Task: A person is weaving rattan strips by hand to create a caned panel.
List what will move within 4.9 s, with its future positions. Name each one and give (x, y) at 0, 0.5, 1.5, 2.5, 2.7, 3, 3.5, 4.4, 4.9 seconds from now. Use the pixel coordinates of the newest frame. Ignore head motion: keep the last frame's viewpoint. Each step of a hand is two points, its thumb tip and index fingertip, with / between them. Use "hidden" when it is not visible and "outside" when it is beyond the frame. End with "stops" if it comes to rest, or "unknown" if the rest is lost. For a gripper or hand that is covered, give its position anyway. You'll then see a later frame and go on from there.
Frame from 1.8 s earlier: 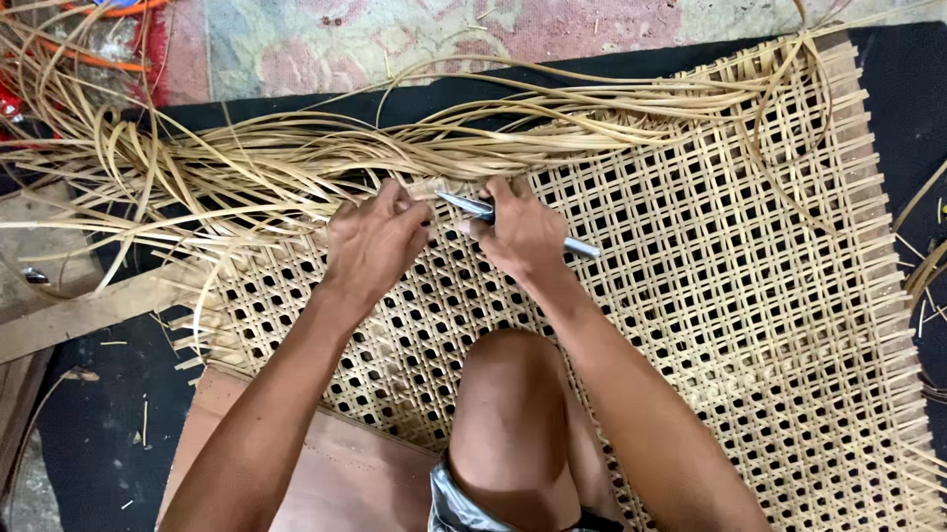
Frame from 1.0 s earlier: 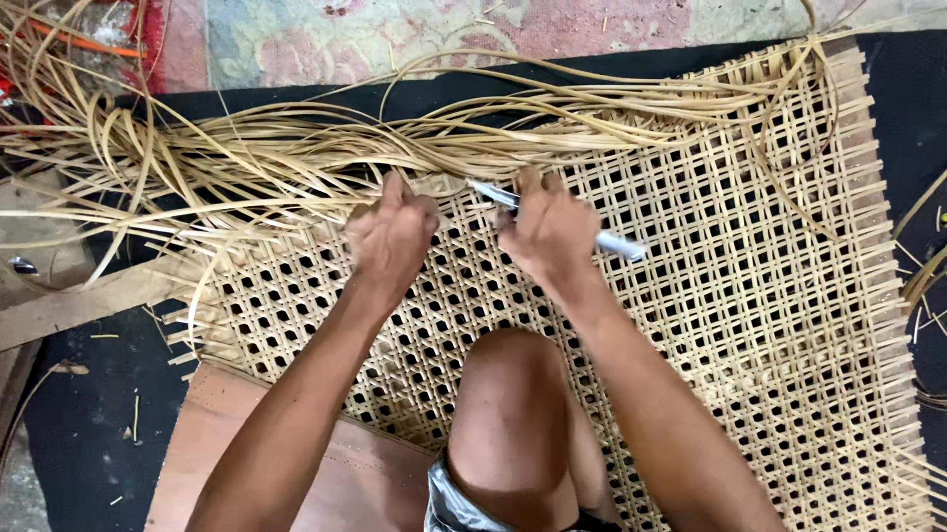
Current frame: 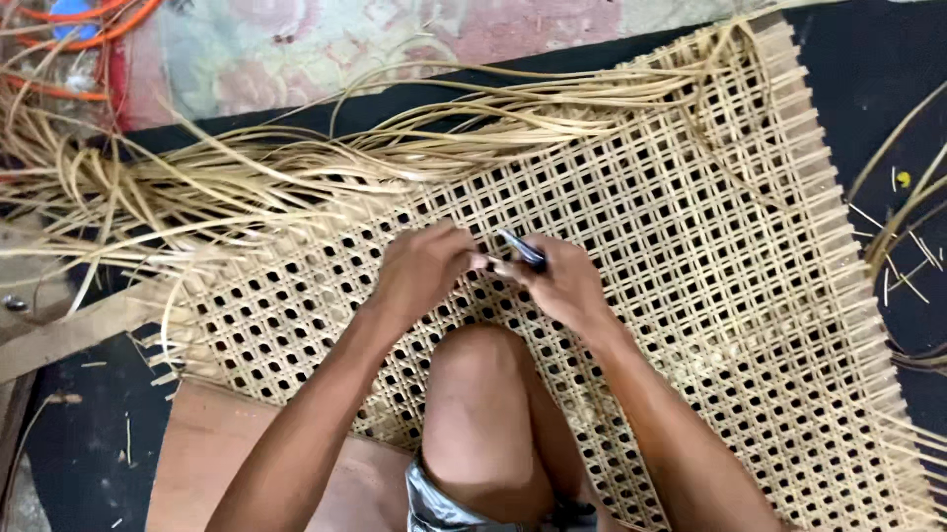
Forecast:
pointed silver metal weaving tool: (545, 266) (513, 203) (570, 274) (541, 239) (510, 236) (563, 274) (601, 257) (538, 248) (604, 299)
long thin rattan strip: (485, 262) (403, 241) (513, 261) (471, 240) (463, 233) (498, 252) (471, 258) (490, 247) (544, 271)
left hand: (469, 260)/(476, 258) (405, 255)/(400, 265) (470, 240)/(477, 231) (460, 250)/(454, 241) (452, 247)/(456, 231) (451, 230)/(464, 218) (456, 270)/(446, 276) (478, 262)/(476, 242) (517, 256)/(526, 244)
right hand: (511, 271)/(510, 268) (463, 232)/(452, 204) (541, 282)/(551, 278) (492, 234)/(510, 222) (476, 226)/(489, 228) (527, 274)/(536, 271) (545, 250)/(554, 240) (506, 244)/(513, 235) (577, 290)/(582, 272)

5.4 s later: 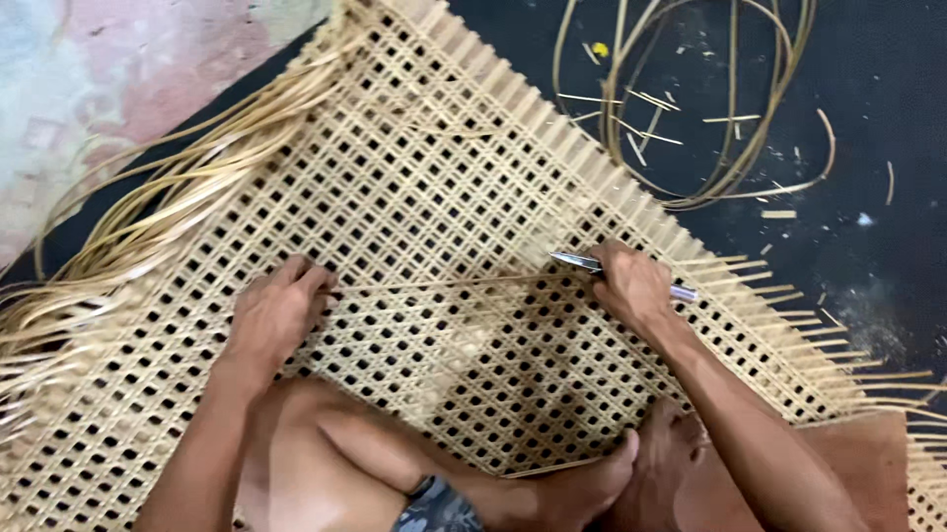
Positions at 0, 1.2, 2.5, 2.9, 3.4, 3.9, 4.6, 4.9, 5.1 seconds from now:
pointed silver metal weaving tool: (623, 275) (716, 310) (751, 255) (740, 237) (765, 199) (650, 172) (359, 245) (345, 255) (366, 249)
long thin rattan strip: (459, 282) (551, 274) (499, 258) (498, 261) (498, 248) (454, 305) (209, 341) (205, 335) (216, 313)
left hand: (323, 293)/(326, 287) (419, 284)/(412, 286) outside (520, 447)/(533, 456) (403, 451)/(416, 399) (306, 397)/(303, 397) (260, 350)/(274, 368) (252, 338)/(267, 352) (255, 323)/(272, 327)
right hand: (596, 281)/(594, 265) (676, 310)/(682, 302) (699, 242)/(726, 247) (715, 244)/(731, 247) (717, 203)/(725, 196) (423, 385)/(400, 406) (325, 270)/(315, 273) (307, 279)/(304, 280) (324, 269)/(330, 255)

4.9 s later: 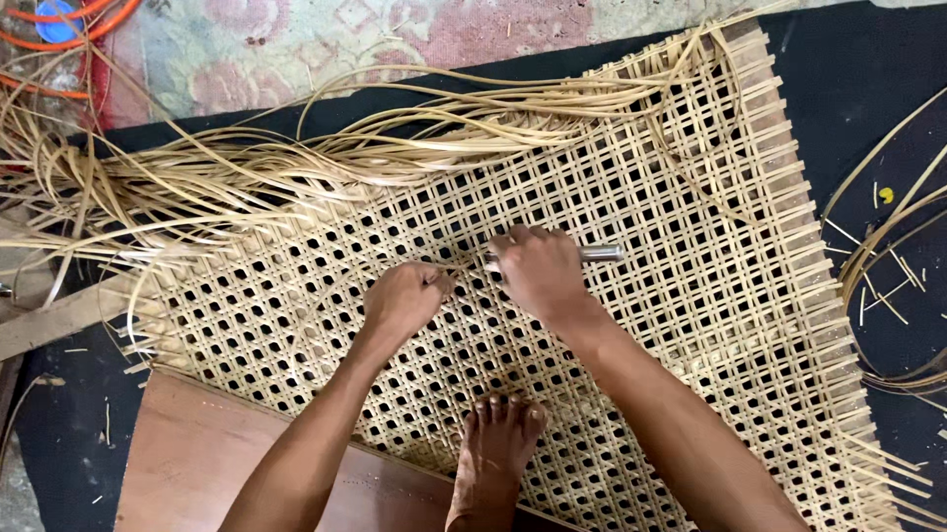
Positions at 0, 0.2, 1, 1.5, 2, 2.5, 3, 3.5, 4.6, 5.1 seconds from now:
pointed silver metal weaving tool: (552, 259) (587, 270) (574, 273) (560, 299) (588, 269) (608, 283) (561, 278) (569, 293) (604, 281) (599, 299)
long thin rattan strip: (407, 265) (420, 249) (437, 245) (458, 300) (481, 263) (505, 263) (488, 276) (436, 266) (509, 282) (537, 284)
left hand: (442, 289)/(445, 306) (449, 276)/(453, 285) (445, 272)/(449, 281) (514, 285)/(497, 299) (483, 299)/(476, 298) (501, 286)/(496, 275) (475, 285)/(471, 280) (387, 294)/(390, 302) (505, 311)/(509, 280) (528, 296)/(533, 273)
right hand: (508, 262)/(501, 259) (538, 266)/(548, 255) (521, 272)/(527, 263) (528, 307)/(527, 307) (541, 279)/(533, 258) (558, 284)/(573, 269) (516, 275)/(534, 260) (538, 286)/(548, 279) (562, 285)/(553, 270) (559, 286)/(573, 277)

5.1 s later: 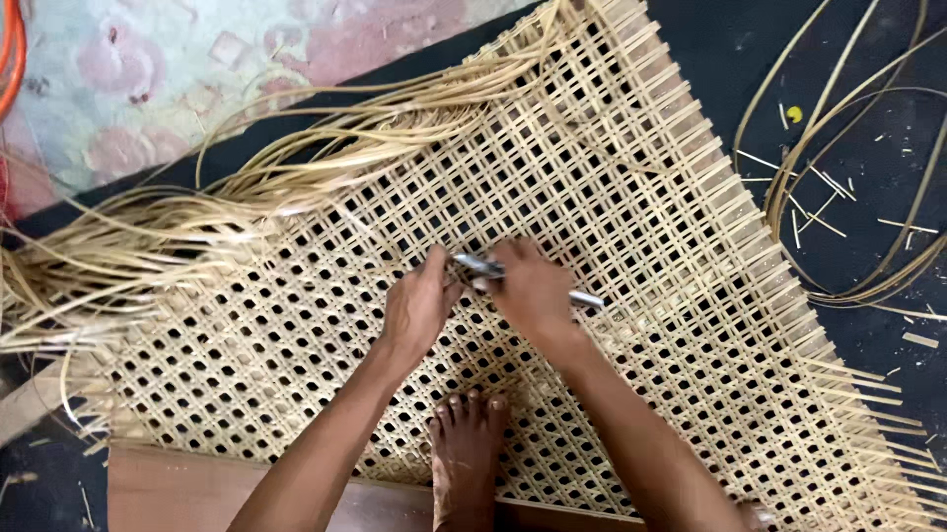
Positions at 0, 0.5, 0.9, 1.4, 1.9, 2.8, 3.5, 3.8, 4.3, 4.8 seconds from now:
pointed silver metal weaving tool: (527, 279) (581, 307) (535, 290) (858, 409) (898, 377) (573, 285) (547, 293) (591, 318) (588, 277) (572, 294)
long thin rattan strip: (462, 278) (487, 289) (432, 272) (591, 322) (665, 338) (461, 311) (470, 285) (535, 323) (501, 300) (511, 296)
left hand: (455, 292)/(453, 268) (420, 281)/(440, 290) (392, 272)/(402, 239) (391, 274)/(397, 256) (577, 327)/(570, 332) (454, 349)/(449, 360) (462, 313)/(459, 319) (511, 329)/(513, 332) (497, 316)/(491, 334) (501, 318)/(498, 297)
right hand: (485, 275)/(498, 262) (540, 317)/(550, 318) (497, 296)/(505, 287) (784, 387)/(801, 369) (868, 348)/(876, 347) (519, 284)/(521, 280) (515, 294)/(518, 277) (540, 324)/(552, 328) (546, 295)/(552, 287) (534, 300)/(543, 281)

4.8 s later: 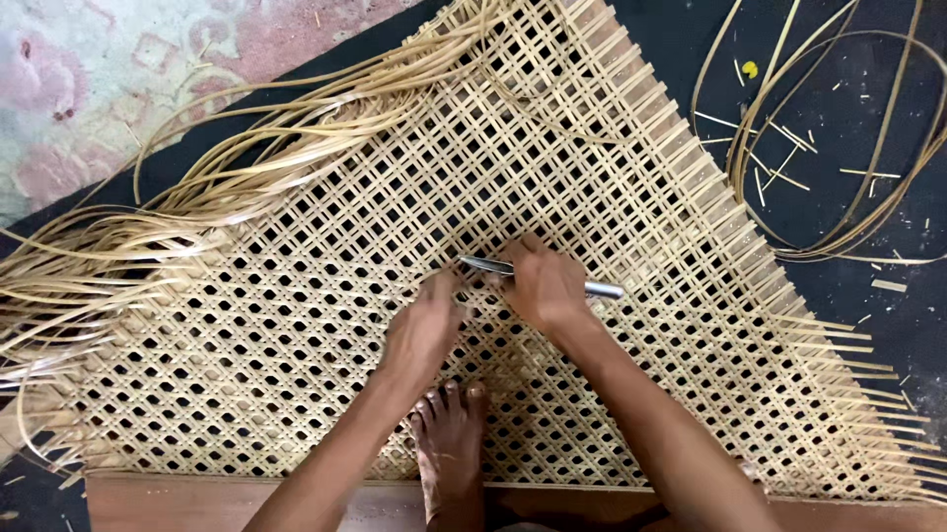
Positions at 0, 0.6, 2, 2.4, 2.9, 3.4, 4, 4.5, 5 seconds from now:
pointed silver metal weaving tool: (540, 276) (597, 312) (631, 305) (615, 287) (826, 357) (856, 343) (641, 298) (613, 276) (622, 286)
long thin rattan strip: (473, 287) (544, 310) (540, 289) (489, 283) (604, 304) (692, 316) (528, 315) (525, 304) (531, 282)
left hand: (465, 310)/(460, 288) (525, 317)/(534, 305) (489, 290)/(488, 267) (426, 295)/(438, 265) (448, 279)/(447, 267) (625, 323)/(606, 336) (528, 335)/(514, 347) (529, 333)/(514, 348) (525, 292)/(519, 317)
right hand: (502, 286)/(510, 266) (564, 320)/(571, 317) (600, 317)/(603, 316) (563, 287)/(564, 279) (771, 341)/(761, 338) (828, 305)/(822, 307) (581, 296)/(599, 287) (564, 289)/(563, 288) (572, 286)/(586, 270)

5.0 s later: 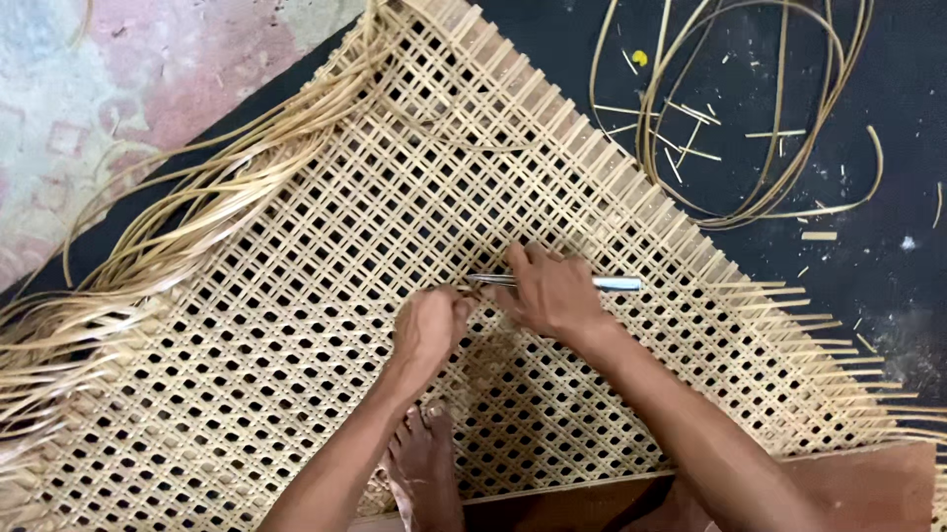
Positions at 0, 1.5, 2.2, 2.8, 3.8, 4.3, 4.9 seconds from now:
pointed silver metal weaving tool: (553, 281) (577, 268) (613, 281) (565, 282) (620, 284) (752, 301) (812, 311)
long thin rattan strip: (468, 293) (497, 314) (504, 304) (507, 302) (519, 297) (603, 294) (683, 297)
left hand: (463, 303)/(462, 328) (492, 337)/(492, 357) (488, 315)/(485, 335) (497, 288)/(501, 325) (473, 311)/(468, 306) (472, 305)/(471, 284) (605, 321)/(597, 318)
right hand: (506, 289)/(517, 272) (538, 288)/(532, 284) (549, 288)/(555, 286) (513, 294)/(526, 276) (560, 294)/(576, 295) (726, 319)/(719, 306) (763, 302)/(762, 297)

